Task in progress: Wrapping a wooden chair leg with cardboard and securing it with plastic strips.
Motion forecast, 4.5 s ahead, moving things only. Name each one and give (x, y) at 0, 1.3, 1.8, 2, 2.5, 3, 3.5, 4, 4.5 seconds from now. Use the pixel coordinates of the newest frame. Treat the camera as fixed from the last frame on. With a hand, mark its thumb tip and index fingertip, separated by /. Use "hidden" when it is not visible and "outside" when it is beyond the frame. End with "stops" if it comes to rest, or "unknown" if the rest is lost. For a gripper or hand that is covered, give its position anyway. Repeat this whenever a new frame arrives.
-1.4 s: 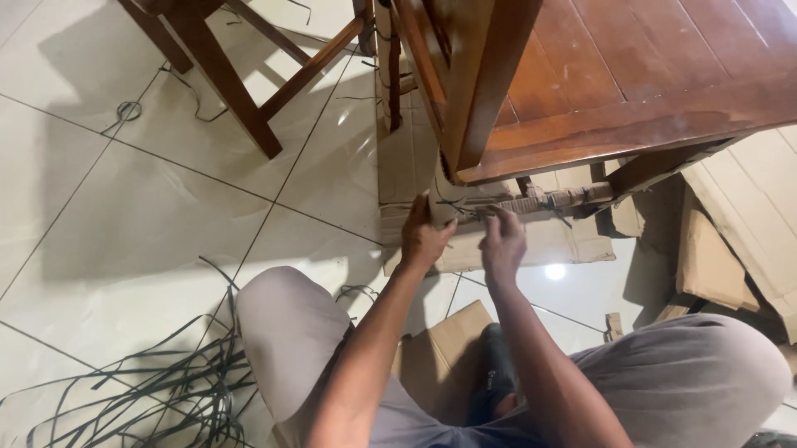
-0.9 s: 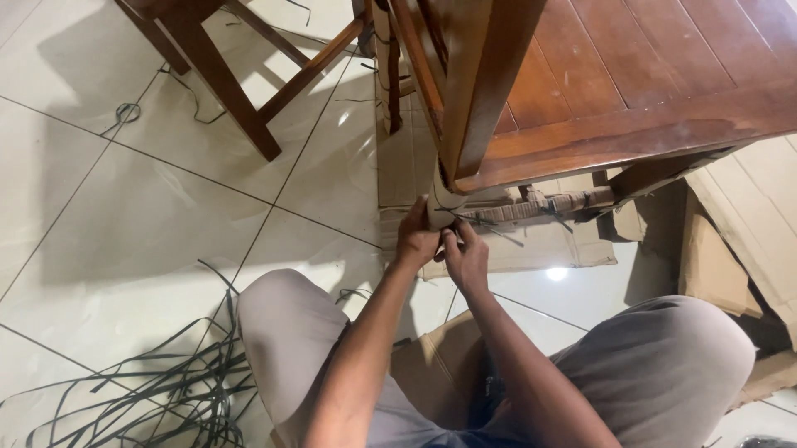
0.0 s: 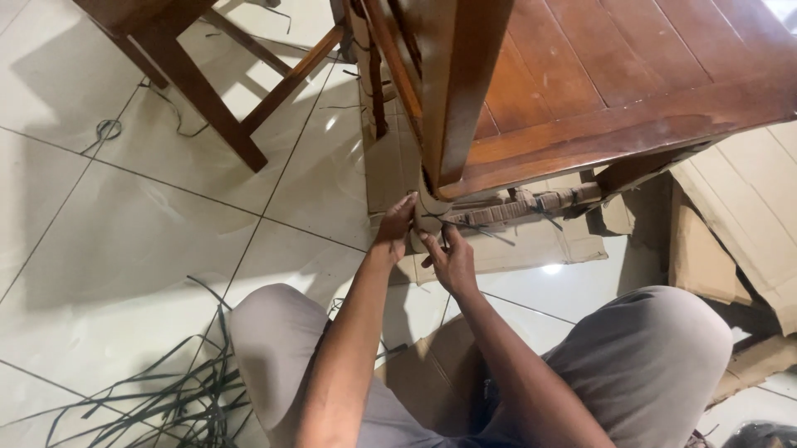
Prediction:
short dark plastic strip: (453, 249) (434, 256) (432, 257) (433, 257) (427, 253) (426, 255) (421, 251) (430, 245) (426, 247)
left hand: (418, 193)/(426, 192) (429, 251)/(430, 251) (432, 255)/(432, 255) (430, 260)/(429, 256) (432, 266)/(435, 259) (418, 265)/(421, 259) (412, 249)/(416, 252) (426, 246)/(427, 244) (420, 259)/(423, 251)
right hand: (422, 233)/(431, 227) (446, 262)/(441, 254) (425, 282)/(424, 281) (436, 272)/(436, 267) (430, 254)/(434, 255) (428, 259)/(427, 253) (427, 257)/(430, 259) stops

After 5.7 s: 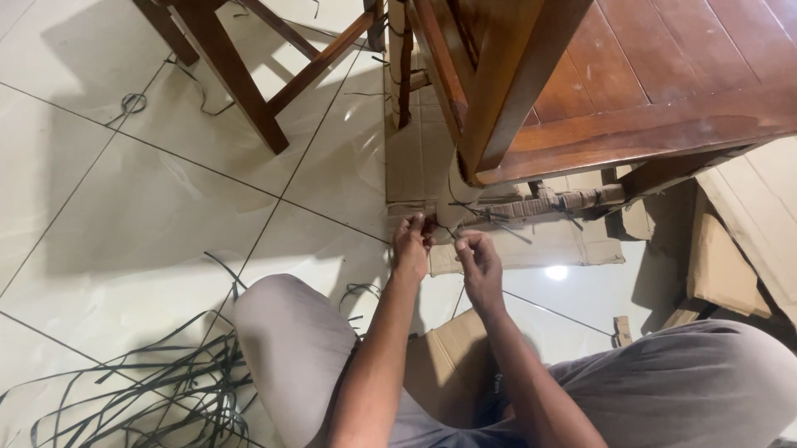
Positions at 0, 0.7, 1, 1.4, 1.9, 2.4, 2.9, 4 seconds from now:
left hand: (420, 213)/(422, 216) (421, 208)/(422, 211) (423, 210)/(425, 213) (417, 213)/(421, 218) (421, 218)/(422, 221) (424, 218)/(425, 220) (435, 232)/(436, 234) (436, 231)/(433, 230)
right hand: (460, 242)/(458, 248) (475, 226)/(470, 237) (473, 228)/(465, 239) (470, 230)/(463, 239) (457, 241)/(461, 239) (447, 245)/(449, 238) (446, 232)/(445, 224) (441, 235)/(441, 233)

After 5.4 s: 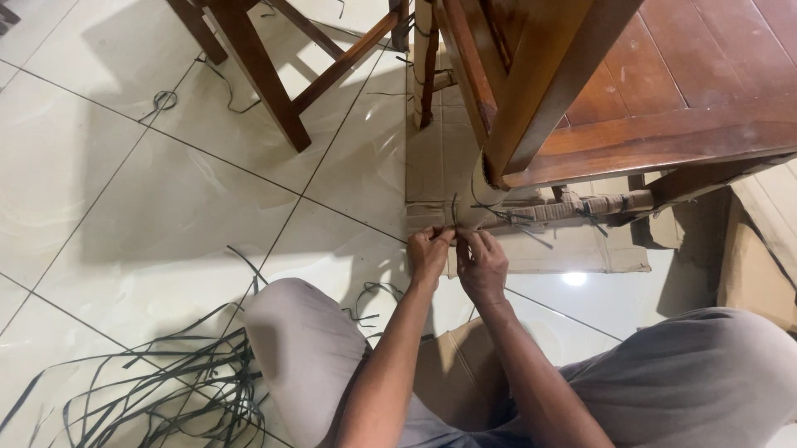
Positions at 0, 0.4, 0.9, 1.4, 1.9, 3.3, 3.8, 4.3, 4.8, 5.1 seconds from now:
short dark plastic strip: (455, 227) (454, 227) (457, 228) (459, 227) (459, 227) (461, 237) (460, 236) (465, 241) (460, 241) (461, 226)
left hand: (452, 231)/(452, 232) (450, 232)/(449, 233) (450, 231)/(447, 236) (457, 232)/(457, 231) (457, 228)/(456, 228) (449, 216)/(449, 216) (450, 214)/(451, 213) (467, 232)/(457, 214) (455, 234)/(446, 222) (434, 236)/(425, 225)
right hand: (465, 238)/(458, 235) (463, 237)/(458, 235) (460, 236)/(459, 233) (462, 236)/(460, 231) (462, 237)/(461, 235) (476, 255)/(466, 252) (471, 261)/(460, 255) (470, 264)/(463, 262) (457, 287)/(453, 286) (441, 315)/(438, 309)

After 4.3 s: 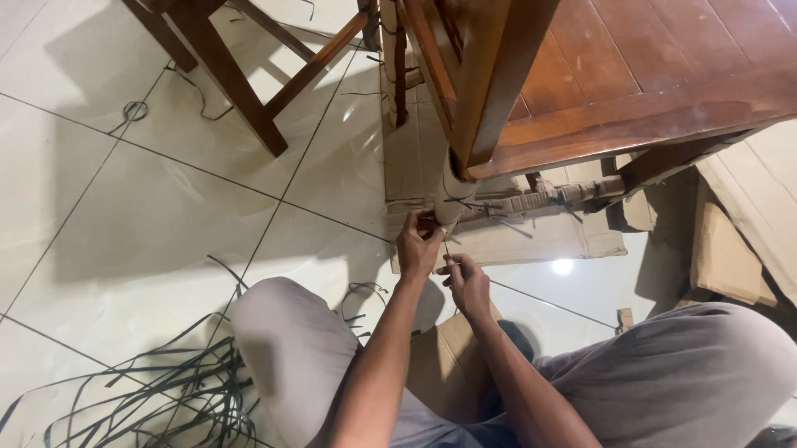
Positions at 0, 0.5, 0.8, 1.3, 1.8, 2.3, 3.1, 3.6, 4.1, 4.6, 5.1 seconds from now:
left hand: (446, 230)/(434, 213) (434, 233)/(424, 221) (413, 236)/(403, 226) (362, 246)/(357, 241) (340, 264)/(342, 260) (307, 282)/(311, 276) (290, 301)/(278, 302) (280, 299)/(264, 297) (335, 225)/(329, 219) (353, 243)/(357, 238) (372, 284)/(373, 275)
right hand: (451, 261)/(444, 260) (441, 285)/(437, 284) (427, 314)/(424, 308) (406, 348)/(397, 332) (410, 303)/(402, 297) (384, 324)/(384, 305) (362, 321)/(357, 304) (361, 321)/(357, 305) (380, 306)/(378, 303) (369, 285)/(367, 281) (379, 285)/(377, 280)

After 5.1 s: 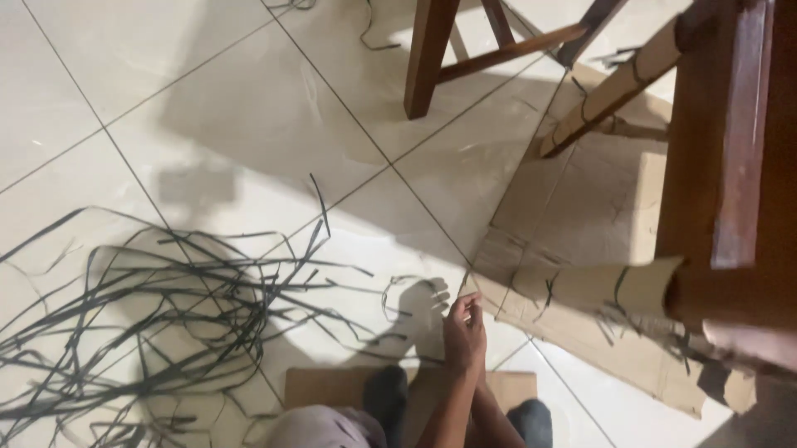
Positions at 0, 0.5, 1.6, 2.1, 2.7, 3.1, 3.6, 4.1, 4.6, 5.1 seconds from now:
thin dark plastic strip: hidden hidden (292, 383) (292, 383) (281, 384) (319, 372) (380, 343) (433, 330) (458, 298) (539, 298)
left hand: (477, 306)/(480, 297) (454, 314)/(457, 311) (268, 432)/(266, 425) (262, 422)/(243, 415) (306, 411)/(300, 412) (316, 389)/(310, 383) (371, 384)/(368, 378) (388, 331)/(385, 327) (459, 308)/(455, 302) (537, 301)/(540, 296)
right hand: (464, 299)/(464, 293) (442, 319)/(441, 311) (340, 411)/(344, 402) (334, 411)/(338, 404) (331, 409)/(337, 398) (320, 380)/(333, 369) (390, 324)/(384, 318) (482, 302)/(472, 301) (485, 320)/(495, 307) (558, 322)/(543, 323)

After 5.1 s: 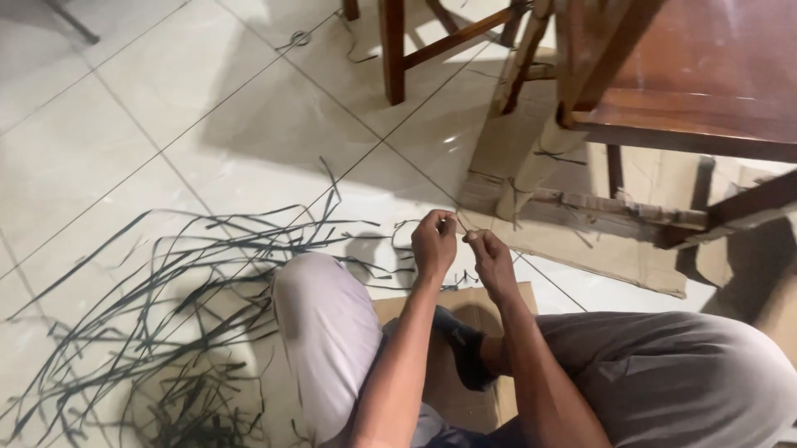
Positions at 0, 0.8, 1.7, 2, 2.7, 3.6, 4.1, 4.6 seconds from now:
thin dark plastic strip: (462, 225) (501, 231) (502, 214) (499, 217) (495, 225) (500, 215) (494, 224) (495, 225)
left hand: (451, 222)/(454, 218) (477, 192)/(473, 197) (510, 211)/(505, 178) (508, 212)/(503, 179) (499, 184)/(506, 196) (487, 194)/(489, 194) (494, 225)/(491, 228) (494, 226)/(493, 228)
right hand: (470, 233)/(464, 241) (524, 259)/(519, 265) (519, 215)/(516, 217) (515, 212)/(513, 210) (511, 209)/(514, 207) (519, 211)/(520, 209) (496, 229)/(493, 231) (491, 238)/(488, 243)

